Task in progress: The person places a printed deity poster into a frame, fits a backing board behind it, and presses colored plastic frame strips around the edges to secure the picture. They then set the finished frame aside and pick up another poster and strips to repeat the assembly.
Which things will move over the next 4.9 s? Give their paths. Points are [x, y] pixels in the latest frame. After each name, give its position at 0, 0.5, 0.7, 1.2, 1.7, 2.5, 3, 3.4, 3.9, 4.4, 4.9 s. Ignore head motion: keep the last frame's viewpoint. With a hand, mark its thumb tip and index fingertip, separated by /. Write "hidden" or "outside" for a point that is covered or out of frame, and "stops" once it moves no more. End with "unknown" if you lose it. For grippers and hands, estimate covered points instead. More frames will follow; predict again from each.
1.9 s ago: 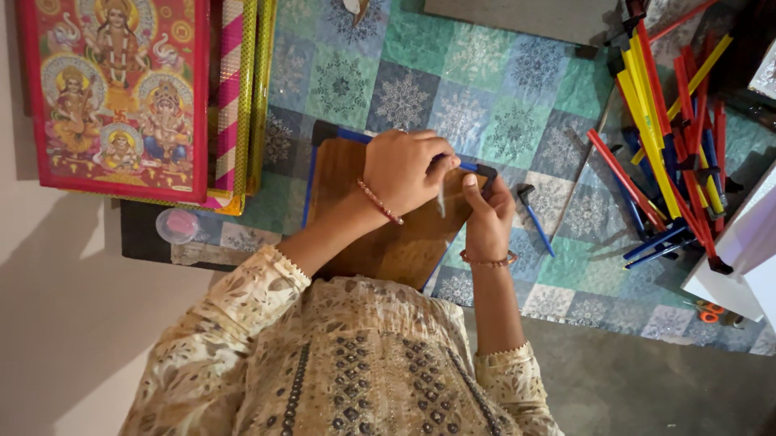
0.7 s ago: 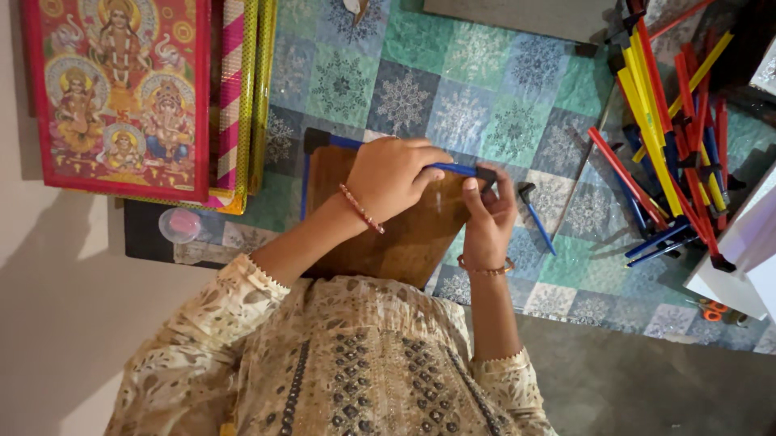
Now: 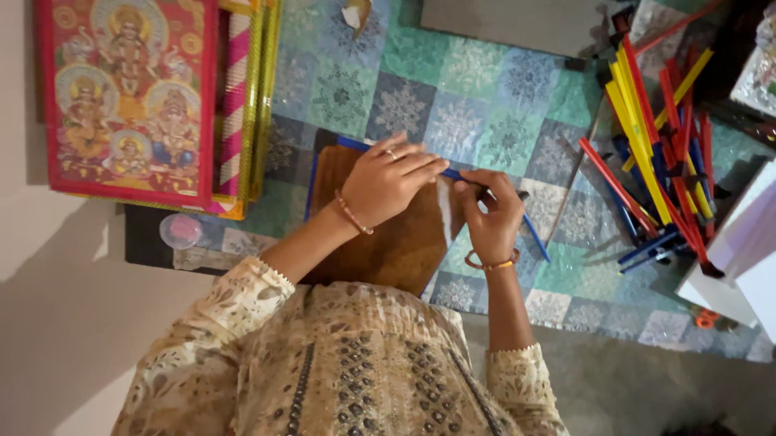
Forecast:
blue-edged framed deity picture: [390, 228] [378, 230] [379, 226] [407, 204] [405, 205] [423, 147] [427, 144] [490, 75] [491, 38] [467, 174] [531, 177]
left hand: [427, 172]/[439, 160] [321, 133]/[320, 124] [321, 143]/[317, 129] [326, 256]/[317, 229] [322, 262]/[314, 227] [352, 223]/[339, 186] [342, 190]/[341, 167] [376, 17]/outside [384, 5]/outside [396, 109]/[391, 83] [479, 104]/[488, 98]
right hand: [462, 183]/[466, 174] [466, 181]/[467, 170] [468, 182]/[469, 171] [491, 175]/[495, 166] [463, 224]/[488, 202] [450, 246]/[468, 225] [495, 229]/[509, 207] [654, 83]/[635, 71] [609, 64]/[609, 42] [568, 189]/[587, 165] [609, 221]/[593, 202]

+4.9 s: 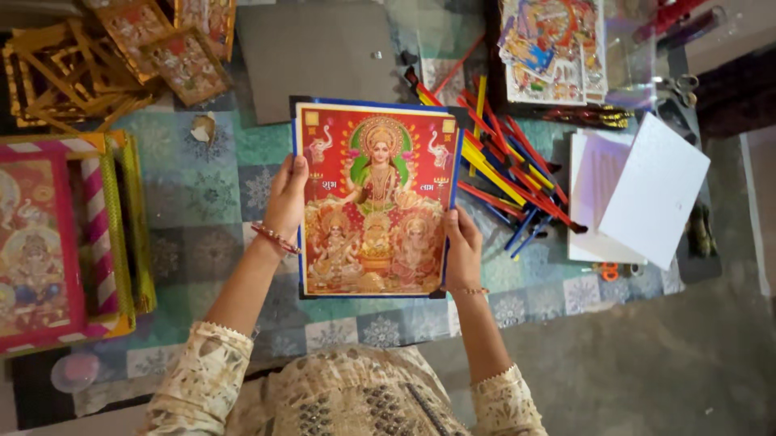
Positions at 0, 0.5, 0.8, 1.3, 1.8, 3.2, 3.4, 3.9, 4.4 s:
blue-edged framed deity picture: [377, 200] [355, 178] [372, 116] [349, 109] [312, 174] [312, 157] [317, 157] [338, 130] [337, 116]
left hand: [301, 158]/[317, 153] [277, 148]/[288, 150] [305, 143]/[306, 132] [287, 146]/[284, 129] [280, 199]/[280, 193] [291, 186]/[300, 169] [300, 173]/[301, 158] [300, 124]/[313, 107] [298, 108]/[321, 85]
right hand: [453, 211]/[441, 202] [420, 186]/[411, 181] [437, 124]/[427, 128] [411, 121]/[411, 114] [328, 206]/[322, 199] [356, 184]/[353, 175] [355, 173]/[354, 155] [424, 132]/[429, 111] [420, 117]/[425, 97]

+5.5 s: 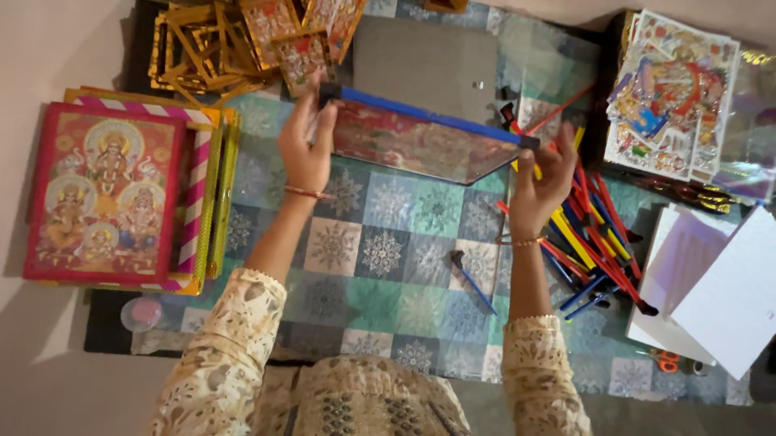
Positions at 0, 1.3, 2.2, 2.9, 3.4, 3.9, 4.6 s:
blue-edged framed deity picture: [424, 136] [714, 238] [728, 299] [583, 243] stops
brown backing board with hanger: [424, 70] [424, 70] [424, 70] [424, 70] [424, 70] [426, 74] [467, 50]
left hand: [328, 111]/[315, 80] [309, 200]/[308, 186] [364, 250]/[367, 236] [420, 256]/[425, 247] [377, 231]/[379, 224] [378, 105]/[346, 95] [420, 129]/[376, 84]
right hand: [527, 154]/[560, 134] [734, 320]/[728, 295] [726, 354]/[721, 335] [598, 311]/[592, 305] [602, 319]/[628, 325] [475, 94]/[496, 75] [547, 51]/[556, 29]

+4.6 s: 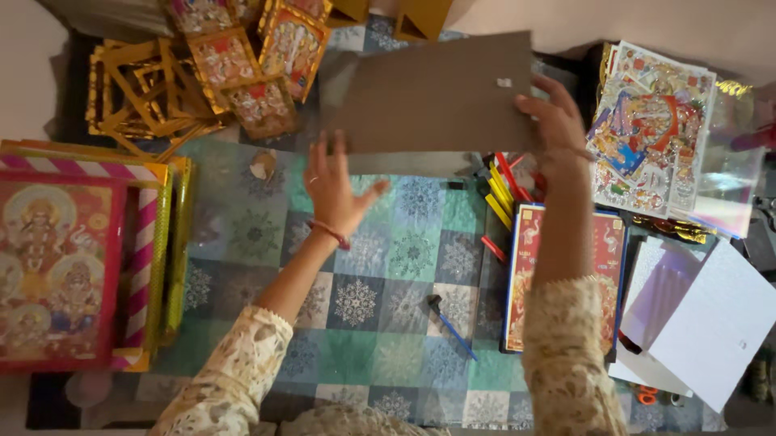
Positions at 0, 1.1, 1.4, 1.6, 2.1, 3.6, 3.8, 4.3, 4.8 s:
brown backing board with hanger: [436, 97] [304, 283] [301, 282] [301, 281] [304, 283] [313, 301] stops
white foam sheet: [715, 325] [730, 344] [734, 336] outside [752, 336] [696, 367] stops
white foam sheet: hidden hidden hidden hidden hidden outside [648, 402] [328, 298] [351, 400]
left hand: [389, 180]/[340, 133] [273, 317]/[239, 300] [272, 318]/[240, 304] [273, 319]/[242, 305] [283, 316]/[241, 301] [407, 375]/[409, 347] [388, 427]/[389, 361] [275, 347]/[243, 305] [258, 427]/[266, 420]
right hand: [521, 100]/[531, 74] [648, 316]/[709, 330] [642, 327]/[709, 331] [704, 352]/[740, 328] [661, 346]/[677, 334] outside outside [342, 397]/[362, 359] [475, 396]/[431, 361]

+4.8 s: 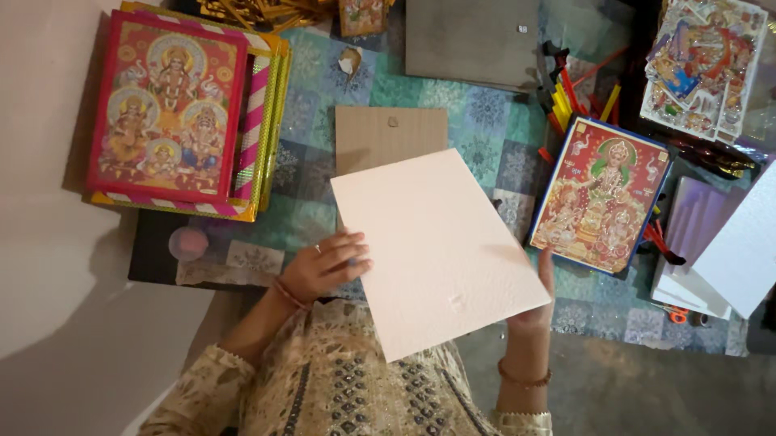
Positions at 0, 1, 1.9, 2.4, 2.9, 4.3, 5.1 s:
brown backing board with hanger: [390, 151] [415, 169] [410, 245] [407, 197] hidden hidden hidden
white foam sheet: [436, 252] [344, 160] [351, 131] [488, 107] [415, 192] [405, 186] [394, 174]
left hand: [358, 263]/[368, 256] [314, 194]/[321, 184] [306, 179]/[320, 172] [364, 213]/[376, 214] [357, 195]/[355, 182] [359, 204]/[349, 175] [350, 199]/[319, 173]
right hand: [546, 253]/[501, 234] [439, 193]/[448, 181] [429, 195]/[413, 193] [543, 169]/[560, 159] [453, 129]/[450, 114] [450, 208]/[461, 191] [530, 187]/[552, 173]

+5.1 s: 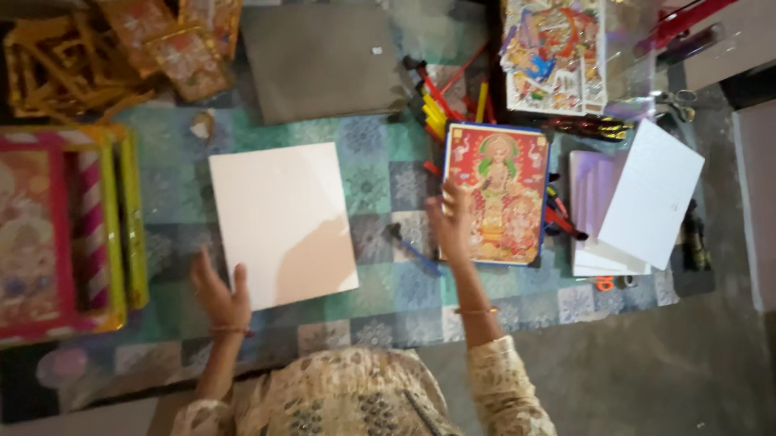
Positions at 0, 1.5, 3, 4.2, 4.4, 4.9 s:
white-bordered deity poster: [555, 51] [556, 48] [575, 48] [663, 36] [674, 29] [584, 52]
pile of small deity prints: [541, 46] [541, 46] [548, 51] [554, 59] [554, 59] hidden
left hand: [244, 264]/[203, 246] [238, 283]/[201, 273] [239, 279]/[204, 273] [243, 272]/[210, 265] stops
right hand: [430, 200]/[448, 180] [571, 95]/[608, 87] [626, 86]/[635, 78] [730, 59]/[726, 54] [729, 52]/[731, 47] [626, 93]/[635, 91]

